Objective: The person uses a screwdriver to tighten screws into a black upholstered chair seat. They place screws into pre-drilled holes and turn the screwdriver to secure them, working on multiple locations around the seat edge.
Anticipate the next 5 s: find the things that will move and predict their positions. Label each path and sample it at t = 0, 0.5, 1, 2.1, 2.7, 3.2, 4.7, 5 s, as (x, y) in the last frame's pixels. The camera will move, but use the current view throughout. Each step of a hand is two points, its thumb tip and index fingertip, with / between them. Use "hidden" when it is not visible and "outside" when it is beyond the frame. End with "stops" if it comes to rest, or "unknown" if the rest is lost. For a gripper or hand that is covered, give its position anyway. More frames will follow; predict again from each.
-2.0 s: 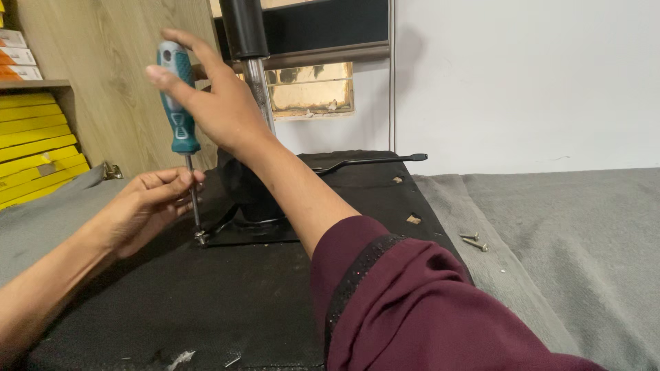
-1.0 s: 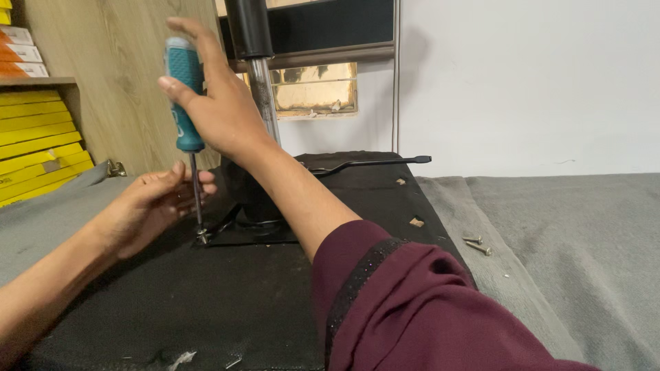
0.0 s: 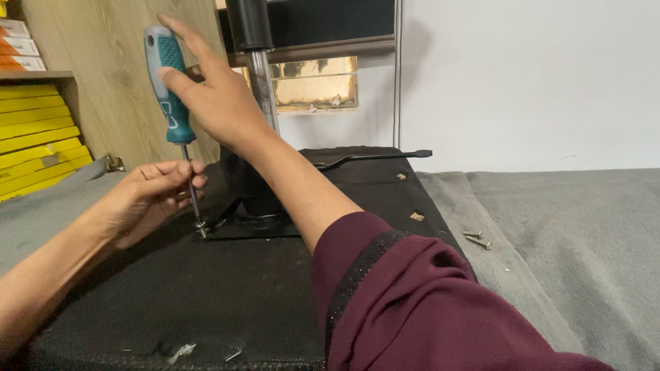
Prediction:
right hand: (147, 67)/(162, 9) (134, 90)/(160, 12) (139, 99)/(169, 13) (158, 112)/(167, 16) (164, 112)/(179, 17) (153, 109)/(167, 5) (141, 95)/(177, 18) (141, 106)/(178, 33)

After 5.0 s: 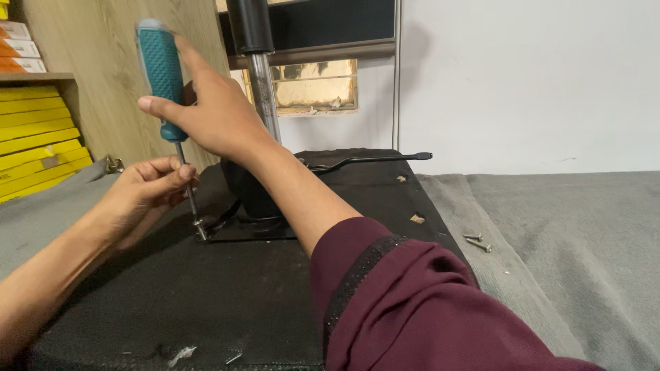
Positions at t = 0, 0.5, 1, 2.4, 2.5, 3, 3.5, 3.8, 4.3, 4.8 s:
teal and gray screwdriver: (171, 122) (184, 122) (187, 122) (183, 124) (180, 124) (180, 124) (181, 124) (185, 124) (190, 122) (182, 122)
left hand: (188, 168)/(193, 177) (204, 230)/(213, 226) (205, 233)/(188, 234) (205, 237)/(203, 235) (206, 237)/(203, 237) (202, 233)/(207, 236) (203, 232)/(200, 237) (201, 233)/(204, 237) (205, 235)/(198, 241) (201, 233)/(205, 234)
right hand: (143, 108)/(181, 36) (167, 100)/(196, 22) (153, 93)/(183, 23) (169, 67)/(176, 6) (160, 65)/(161, 16) (153, 63)/(159, 12) (154, 58)/(164, 14) (162, 50)/(175, 2) (166, 46)/(176, 11) (151, 66)/(173, 19)

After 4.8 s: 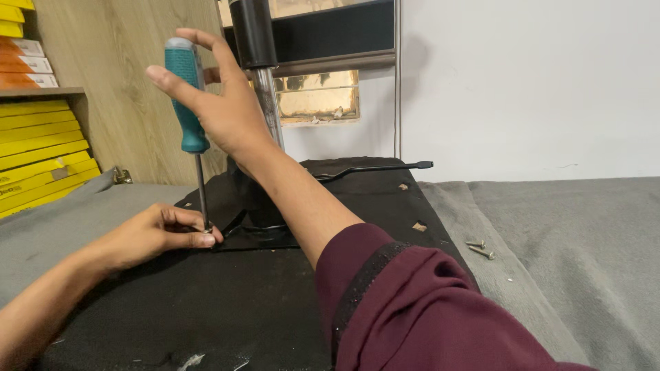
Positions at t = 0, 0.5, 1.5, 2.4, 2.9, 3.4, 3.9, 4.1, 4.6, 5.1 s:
teal and gray screwdriver: (193, 134) (197, 137) (200, 135) (207, 135) (196, 143) (206, 132) (271, 125) (296, 139) (426, 206) (534, 234)
silver screw: (208, 232) (206, 237) (205, 234) (208, 233) (208, 233) (209, 233) (194, 150) (253, 130) (366, 192) (486, 239)
left hand: (209, 242)/(213, 243) (210, 246)/(217, 247) (212, 242)/(222, 241) (213, 241)/(196, 246) (213, 244)/(216, 241) (217, 240)/(200, 244) (197, 169)/(198, 147) (243, 144)/(248, 134) (360, 190)/(350, 158) (378, 218)/(383, 193)
right hand: (164, 82)/(185, 37) (170, 85)/(188, 41) (186, 67)/(192, 22) (189, 73)/(203, 30) (187, 83)/(184, 38) (200, 70)/(203, 33) (210, 69)/(234, 52) (243, 108)/(254, 114) (379, 194)/(384, 202) (497, 233)/(515, 241)

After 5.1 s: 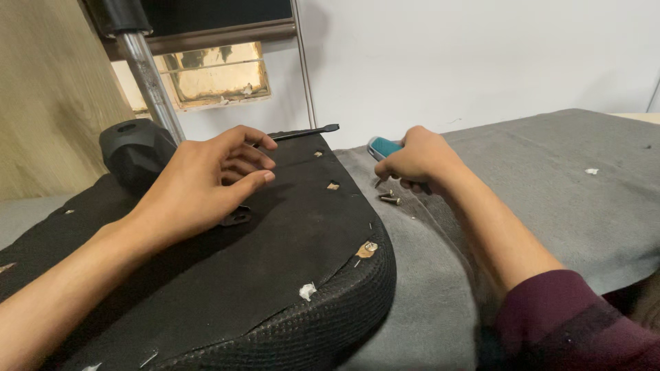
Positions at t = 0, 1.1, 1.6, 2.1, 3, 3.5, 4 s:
teal and gray screwdriver: (410, 168) (395, 92) (377, 109) (373, 111) (373, 104) (362, 102) (369, 95)
silver screw: (378, 182) (400, 202) (400, 202) (400, 202) hidden hidden hidden
left hand: (267, 175)/(269, 150) (348, 245)/(365, 235) (356, 236)/(375, 219) (368, 235)/(376, 234) (380, 250)/(390, 234) (375, 216)/(380, 226) (381, 234)/(390, 231)
right hand: (383, 174)/(397, 177) (410, 13)/(395, 11) (387, 24)/(363, 15) (382, 18)/outside (380, 2)/outside outside outside

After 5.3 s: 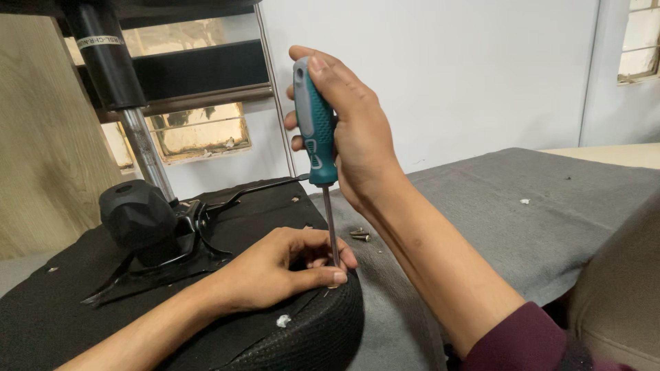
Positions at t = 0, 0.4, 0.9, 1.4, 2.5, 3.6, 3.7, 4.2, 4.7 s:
teal and gray screwdriver: (322, 169) (324, 171) (319, 170) (316, 173) (309, 172) (318, 166) stops
left hand: (342, 280)/(346, 273) (340, 284)/(350, 275) (341, 278)/(348, 276) (322, 230)/(339, 223) (332, 227)/(339, 229) (325, 225)/(341, 211) (328, 224)/(343, 218) (333, 229)/(332, 224) (336, 235)/(323, 232)
right hand: (317, 58)/(289, 50) (303, 61)/(291, 59) (313, 64)/(283, 61) (295, 63)/(273, 61) (271, 76)/(273, 70) (293, 58)/(283, 54) (300, 60)/(286, 57) (318, 57)/(290, 61) (312, 49)/(280, 66)

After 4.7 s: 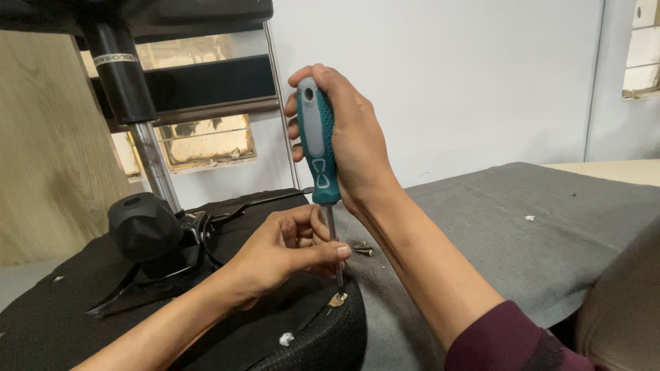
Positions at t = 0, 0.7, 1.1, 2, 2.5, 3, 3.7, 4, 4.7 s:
teal and gray screwdriver: (325, 185) (321, 189) (319, 189) (317, 186) stops
left hand: (342, 249)/(329, 246) (339, 246)/(347, 242) (342, 247)/(342, 246) (337, 234)/(344, 240) (344, 244)/(339, 248) (330, 227)/(343, 235) (337, 233)/(339, 240) (337, 238)/(337, 243) (332, 232)/(339, 237)
right hand: (323, 70)/(291, 85) (307, 63)/(295, 76) (307, 78)/(280, 84) (294, 81)/(280, 82) (289, 80)/(287, 75) (309, 74)/(273, 79) (303, 72)/(271, 79) (256, 80)/(255, 94) (279, 80)/(265, 85)

